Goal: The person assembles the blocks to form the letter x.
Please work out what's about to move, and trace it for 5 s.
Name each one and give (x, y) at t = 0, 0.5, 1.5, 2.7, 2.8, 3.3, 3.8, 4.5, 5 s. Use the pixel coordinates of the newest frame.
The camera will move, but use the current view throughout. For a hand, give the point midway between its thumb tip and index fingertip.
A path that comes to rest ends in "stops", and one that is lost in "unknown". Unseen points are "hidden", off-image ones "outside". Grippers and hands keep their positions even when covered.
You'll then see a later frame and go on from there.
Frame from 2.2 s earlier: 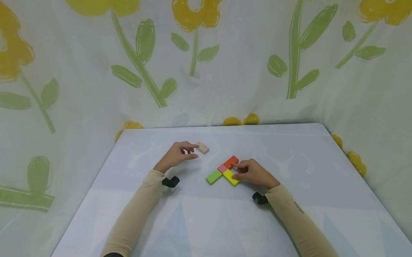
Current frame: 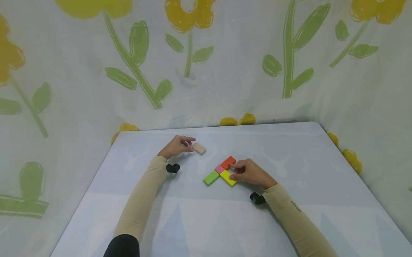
plain wooden block: (200, 148) (200, 148) (200, 149) (199, 152) (198, 152) (199, 154) (200, 155) (201, 157) (203, 158)
left hand: (193, 145) (195, 147) (194, 149) (193, 151) (193, 152) (193, 154) (194, 155) (196, 156) (198, 157)

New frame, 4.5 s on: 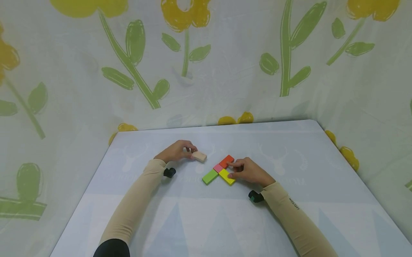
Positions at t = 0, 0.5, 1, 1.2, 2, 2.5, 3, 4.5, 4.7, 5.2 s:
plain wooden block: (200, 156) (201, 157) (202, 157) (203, 157) (206, 160) (204, 164) (205, 164) (211, 163) stops
left hand: (194, 156) (196, 156) (198, 156) (198, 157) (201, 158) (202, 160) (202, 164) (208, 162) stops

